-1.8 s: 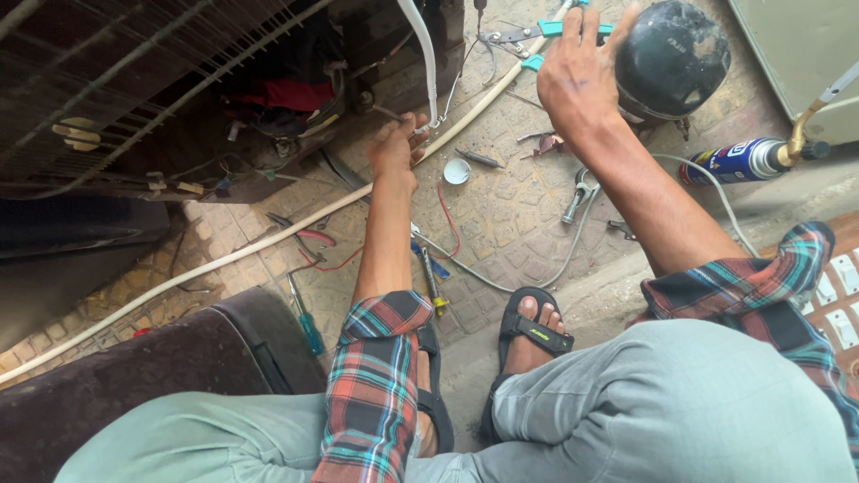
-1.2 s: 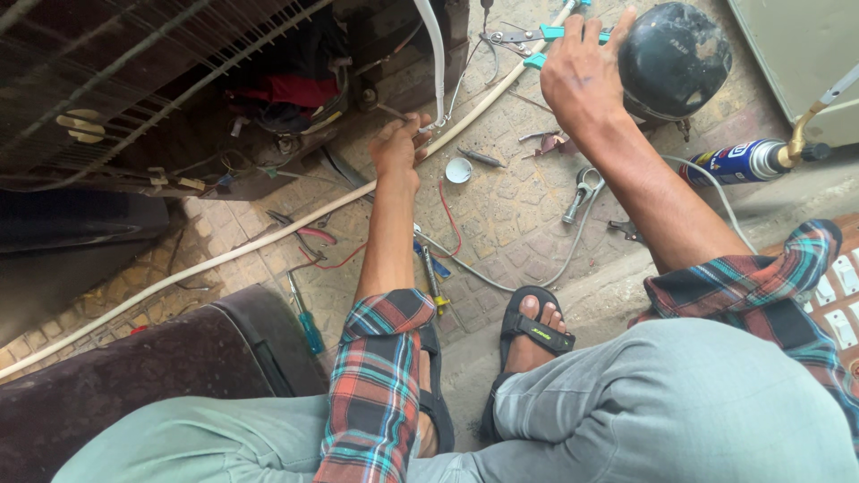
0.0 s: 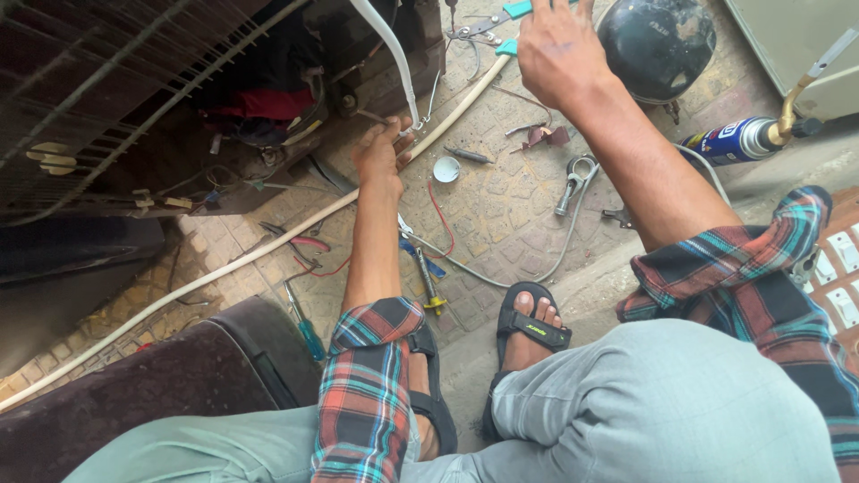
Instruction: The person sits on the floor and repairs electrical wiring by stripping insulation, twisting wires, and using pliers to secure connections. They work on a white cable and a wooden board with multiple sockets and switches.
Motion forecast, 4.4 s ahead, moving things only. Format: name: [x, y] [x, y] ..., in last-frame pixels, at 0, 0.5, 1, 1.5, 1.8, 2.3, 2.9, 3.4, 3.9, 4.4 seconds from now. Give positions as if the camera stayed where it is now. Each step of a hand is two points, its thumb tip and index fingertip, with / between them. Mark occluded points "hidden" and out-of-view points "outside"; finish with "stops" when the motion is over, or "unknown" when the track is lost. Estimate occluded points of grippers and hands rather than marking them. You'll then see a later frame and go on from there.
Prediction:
teal-handled wire stripper: [499, 27] [527, 126] [548, 254] [538, 262] stops
red-handled combination pliers: hidden [809, 342] [809, 342] [809, 342] [809, 342] [809, 342] [809, 339] [819, 345] outside [607, 189]
left hand: [396, 119]/[393, 120] [338, 118]/[291, 85] unknown
right hand: [538, 46]/[545, 41] [553, 161]/[562, 120] [564, 283]/[586, 264] outside outside [807, 343]/[848, 351] [764, 351]/[805, 368] [783, 355]/[803, 372] [857, 351]/[846, 316] [598, 227]/[607, 227]

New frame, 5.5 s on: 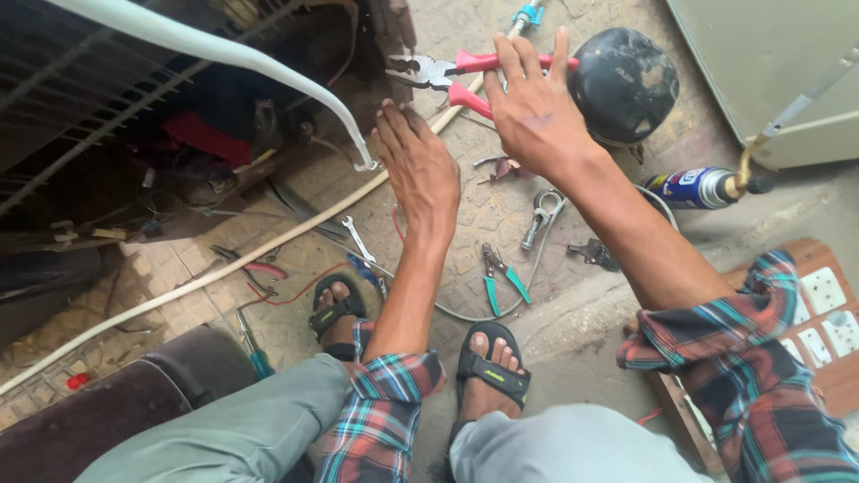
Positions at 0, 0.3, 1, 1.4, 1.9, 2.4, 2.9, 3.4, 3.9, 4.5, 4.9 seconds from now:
red-handled combination pliers: [466, 76] [465, 76] [465, 77] [467, 74] [466, 76] [471, 66] [460, 97] [470, 97] [478, 62] [480, 64] [483, 54]
left hand: [428, 149]/[403, 109] [430, 131]/[402, 96] [418, 94]/[405, 90] [416, 91]/[411, 94] [412, 92]/[411, 94] [416, 91]/[409, 93] [422, 93]/[419, 98] [428, 92]/[426, 97] [427, 103]/[427, 101] [437, 101]/[433, 105] [434, 109]/[433, 110]
right hand: [513, 107]/[499, 74] [508, 102]/[496, 77] [504, 98]/[492, 77] [513, 103]/[499, 80] [506, 97]/[501, 83] [500, 86]/[503, 67] [483, 156]/[509, 103] [500, 152]/[524, 98] [525, 93]/[507, 49] [512, 79]/[519, 53] [537, 82]/[512, 46]

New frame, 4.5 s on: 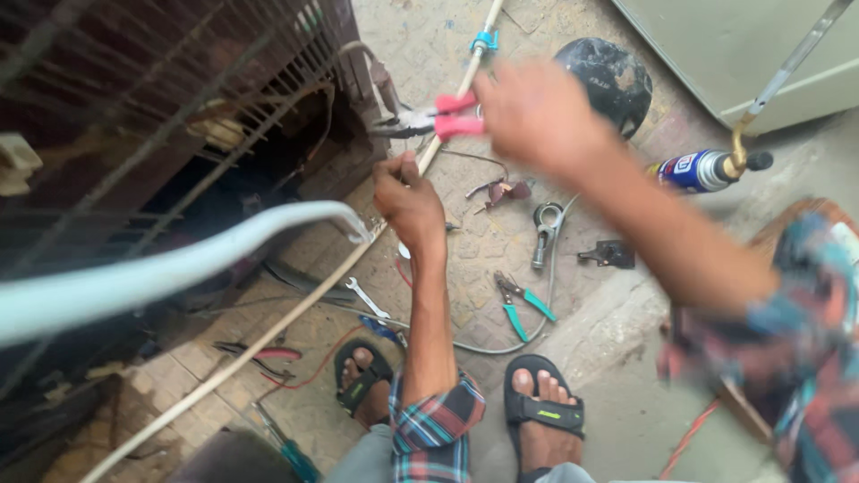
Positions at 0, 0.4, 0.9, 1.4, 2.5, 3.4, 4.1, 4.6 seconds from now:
red-handled combination pliers: [444, 117] [446, 108] [461, 153] [474, 153] [462, 147] [458, 151] [469, 169] [454, 157]
left hand: [409, 158]/[407, 162] [408, 166]/[408, 166] [406, 158]/[403, 160] [406, 158]/[403, 162] [401, 160]/[397, 166] [400, 163]/[395, 159] [415, 191]/[384, 167] [409, 179]/[392, 155]
right hand: [478, 125]/[479, 100] [503, 122]/[471, 95] [509, 181]/[513, 159] [522, 178]/[522, 162] [513, 160]/[519, 139] [507, 165]/[516, 149] [491, 203]/[504, 183] [498, 177]/[501, 160]

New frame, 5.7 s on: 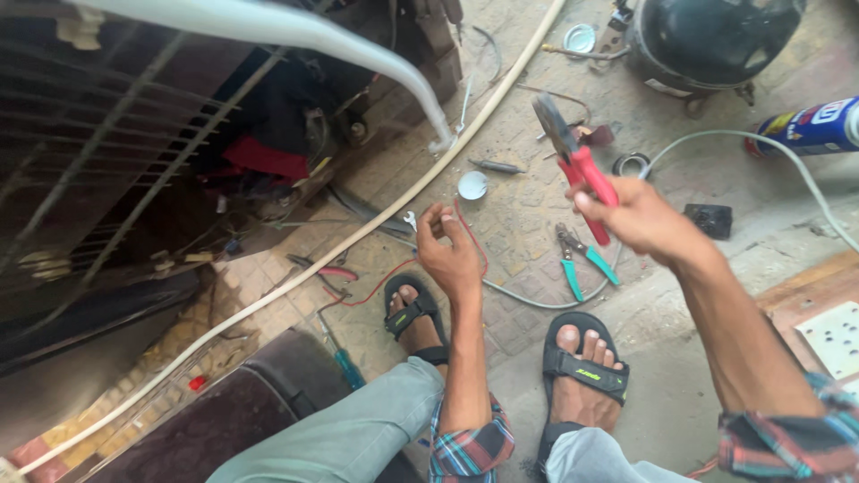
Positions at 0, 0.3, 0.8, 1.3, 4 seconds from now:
red-handled combination pliers: [578, 164] [564, 256] [573, 277] stops
left hand: [447, 218]/[441, 206] [384, 195]/[378, 187] [369, 231]/[358, 218] [441, 219]/[434, 207] [296, 146]/[247, 133]
right hand: [581, 203]/[574, 202] [559, 282]/[561, 288] [567, 303]/[566, 277] [801, 361]/[799, 349] unknown

